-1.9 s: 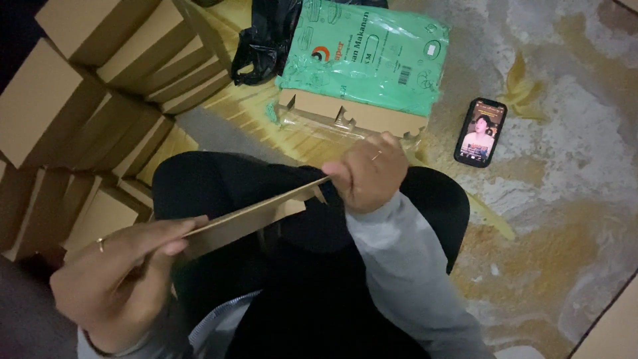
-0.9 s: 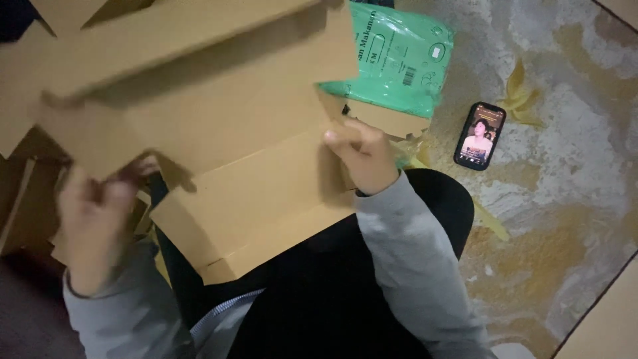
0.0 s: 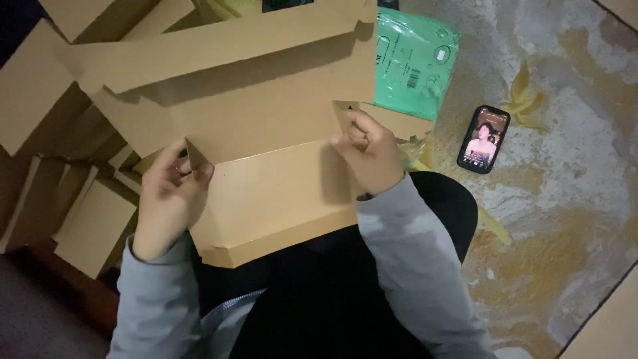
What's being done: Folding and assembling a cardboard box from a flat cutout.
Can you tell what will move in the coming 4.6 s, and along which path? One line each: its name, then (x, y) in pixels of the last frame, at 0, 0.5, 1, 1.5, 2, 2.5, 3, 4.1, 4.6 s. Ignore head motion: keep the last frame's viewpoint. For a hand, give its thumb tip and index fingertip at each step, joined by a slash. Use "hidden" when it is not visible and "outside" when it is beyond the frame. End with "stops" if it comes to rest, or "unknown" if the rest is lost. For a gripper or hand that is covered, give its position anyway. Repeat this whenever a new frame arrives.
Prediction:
brown cardboard box cutout: (249, 125) (232, 110) (207, 101) (246, 116) (324, 77) (242, 118) (248, 99) (254, 107) (271, 108)
left hand: (214, 164)/(208, 134) (187, 146)/(181, 136) (175, 145)/(163, 129) (207, 150)/(205, 147) (243, 170)/(225, 140) (264, 145)/(248, 126) (266, 144)/(252, 132) (286, 131)/(278, 116) (279, 148)/(277, 140)
right hand: (335, 139)/(337, 117) (343, 134)/(346, 100) (342, 138)/(355, 108) (340, 126)/(342, 116) (369, 112)/(371, 97) (316, 137)/(307, 138) (334, 133)/(325, 126) (313, 135)/(318, 125) (295, 168)/(296, 133)

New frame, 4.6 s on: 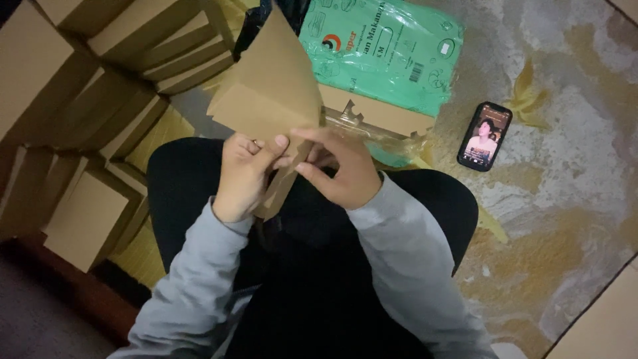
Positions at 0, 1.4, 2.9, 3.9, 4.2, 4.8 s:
brown cardboard box cutout: (271, 100) (268, 107) (265, 114) (278, 112) (286, 114) (239, 99)
left hand: (278, 142)/(276, 134) (286, 152)/(284, 141) (295, 159)/(294, 147) (301, 166)/(298, 151) (303, 166)/(300, 150) (275, 163)/(294, 156)
right hand: (296, 164)/(297, 127) (293, 160)/(309, 159) (303, 154)/(311, 148) (312, 153)/(316, 156) (312, 154)/(317, 151) (302, 169)/(305, 135)

